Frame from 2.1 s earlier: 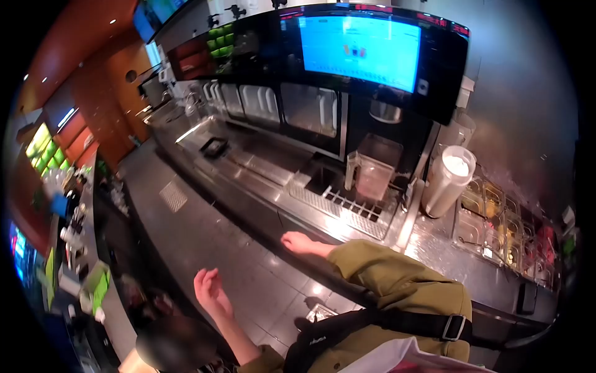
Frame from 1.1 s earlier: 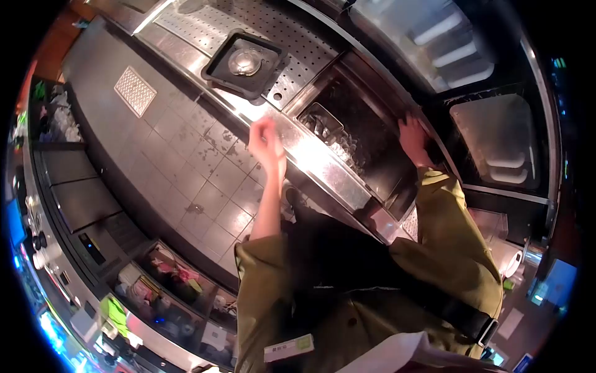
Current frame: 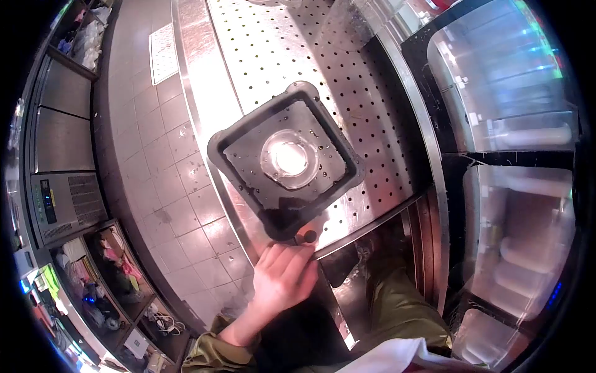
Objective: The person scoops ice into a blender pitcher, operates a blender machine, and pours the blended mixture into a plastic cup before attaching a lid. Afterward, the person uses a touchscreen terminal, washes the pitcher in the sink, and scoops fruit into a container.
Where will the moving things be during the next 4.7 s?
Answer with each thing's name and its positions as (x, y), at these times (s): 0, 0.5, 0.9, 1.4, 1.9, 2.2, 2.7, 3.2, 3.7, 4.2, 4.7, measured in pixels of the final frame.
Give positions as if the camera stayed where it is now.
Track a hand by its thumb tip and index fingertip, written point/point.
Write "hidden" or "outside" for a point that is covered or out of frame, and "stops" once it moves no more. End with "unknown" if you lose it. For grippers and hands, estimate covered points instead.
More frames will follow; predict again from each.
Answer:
clear blender pitcher: (435, 371) (435, 371) (435, 371) (435, 371) outside outside outside (340, 338) (380, 288) (403, 243) (413, 225)
metal ice scoop: (344, 264) (350, 271) (389, 283) outside outside outside (420, 356) (367, 303) (343, 265) (366, 273) (503, 298)
left hand: (309, 260)/(311, 250) (307, 266)/(303, 248) (314, 288)/(318, 269) outside outside outside outside outside (343, 358)/(261, 322) (364, 338)/(310, 281) (358, 352)/(308, 302)
right hand: (352, 239)/(348, 242) (364, 251)/(360, 253) (385, 302)/(379, 302) outside outside outside (423, 368)/(415, 365) (383, 311)/(395, 305) (359, 260)/(362, 254) (387, 277)/(384, 276) (518, 315)/(504, 313)

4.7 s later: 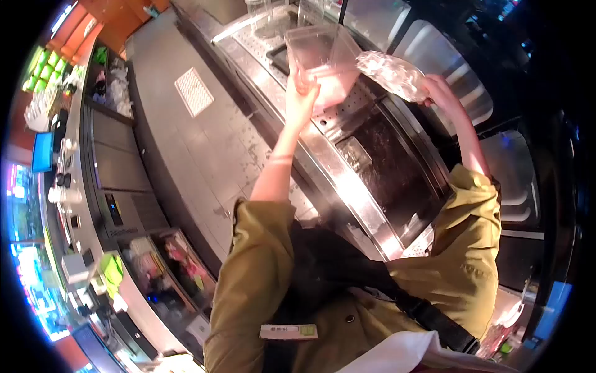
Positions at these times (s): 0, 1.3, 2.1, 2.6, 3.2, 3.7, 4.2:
clear blender pitcher: (325, 65) (338, 43) (234, 57) (160, 56) (133, 25) outside outside
black square pitcher lid: (280, 58) (280, 58) (280, 58) (239, 48) (144, 15) outside outside
metal ice scoop: (391, 75) (400, 80) (355, 135) hidden hidden hidden hidden
left hand: (319, 85)/(296, 65) (317, 84)/(308, 83) (210, 90)/(204, 91) (155, 87)/(149, 89) (141, 34)/(137, 36) outside outside
right hand: (422, 80)/(417, 88) (431, 82)/(437, 88) (367, 113)/(376, 118) (239, 46)/(240, 36) (144, 19)/(142, 14) outside outside

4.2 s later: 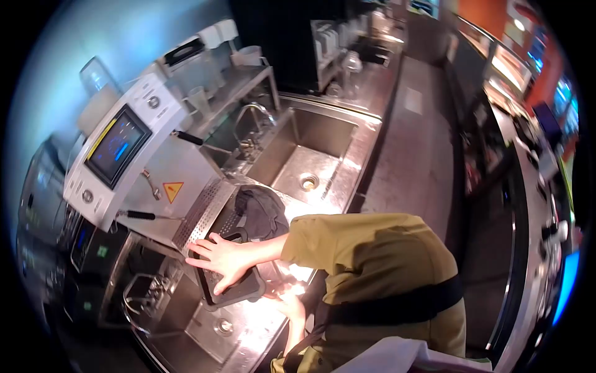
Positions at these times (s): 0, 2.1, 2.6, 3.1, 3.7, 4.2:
clear blender pitcher: (253, 278) (45, 228) hidden hidden hidden hidden
clear blender sound cover: (45, 191) (36, 221) (42, 227) hidden hidden hidden
left hand: (289, 284)/(274, 278) (30, 214)/(27, 208) (62, 230)/(61, 227) (121, 221)/(113, 208) (531, 291)/(532, 280) (543, 278)/(544, 259)
right hand: (220, 290)/(191, 257) (84, 263)/(69, 250) (119, 315)/(115, 305) (440, 352)/(459, 342) outside outside

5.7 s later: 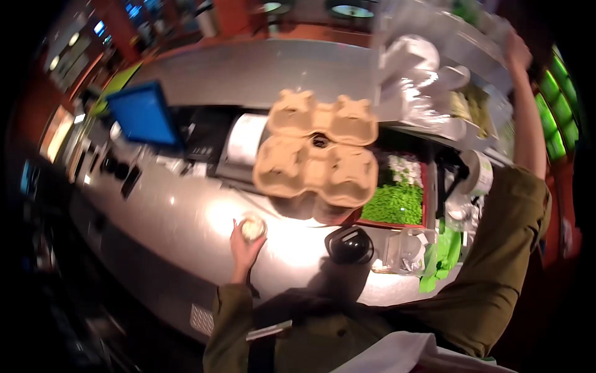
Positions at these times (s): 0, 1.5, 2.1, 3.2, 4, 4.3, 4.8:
small clear cup of pale topping: (251, 228) (234, 229) hidden (220, 227) stops
left hand: (264, 239)/(244, 222) (233, 217)/(242, 218) (238, 219)/(242, 218) (110, 225)/(107, 225) (112, 213)/(108, 215) stops
right hand: (509, 32)/(510, 32) (230, 232)/(239, 210) (232, 230)/(235, 212) (114, 153)/(115, 147) (120, 133)/(122, 129) (120, 144)/(122, 141) (129, 151)/(129, 148)

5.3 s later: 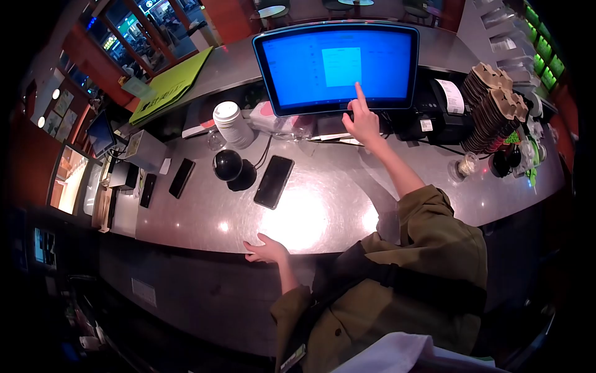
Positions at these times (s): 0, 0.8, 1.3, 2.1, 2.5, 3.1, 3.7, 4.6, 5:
left hand: (258, 235)/(244, 243) (252, 244)/(244, 243) (139, 266)/(141, 257) (94, 260)/(91, 254) (91, 266)/(94, 265) (77, 262)/(77, 260) (66, 281)/(64, 281) (67, 297)/(67, 300) (67, 293)/(66, 296)
right hand: (347, 115)/(352, 109) (215, 253)/(206, 248) (132, 265)/(131, 263) (103, 251)/(101, 258) (71, 240)/(72, 243) (73, 232)/(74, 232) (67, 264)/(68, 264) (69, 271)/(69, 272) (70, 271)/(69, 272)

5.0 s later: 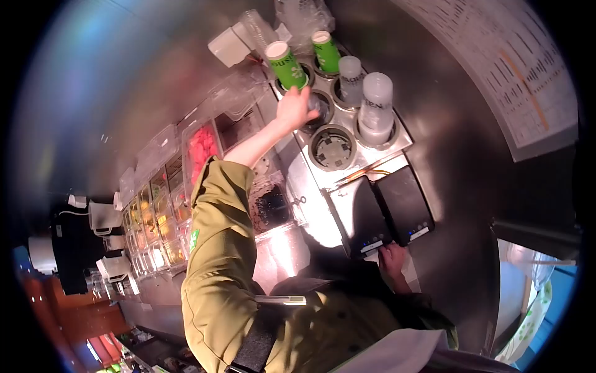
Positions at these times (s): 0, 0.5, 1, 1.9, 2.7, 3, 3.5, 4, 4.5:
clear printed plastic cup: (315, 105) (255, 126) (298, 253) (362, 372) (403, 358) (382, 346) outside outside outside
white and green order label: hidden (372, 253) (368, 291) outside (388, 364) (367, 356) outside outside outside
paper bag with green print: (528, 322) (528, 322) (528, 322) (528, 322) (533, 318) hidden outside (172, 349) (146, 352)
left hand: (316, 110)/(305, 85) (230, 127)/(232, 121) (289, 283)/(290, 259) outside/(355, 357) (383, 372)/(409, 339) (358, 362)/(383, 333) outside/(253, 365) outside outside
right hand: (380, 253)/(380, 247) (382, 248)/(382, 244) (380, 292)/(389, 285) outside/(383, 371) unknown

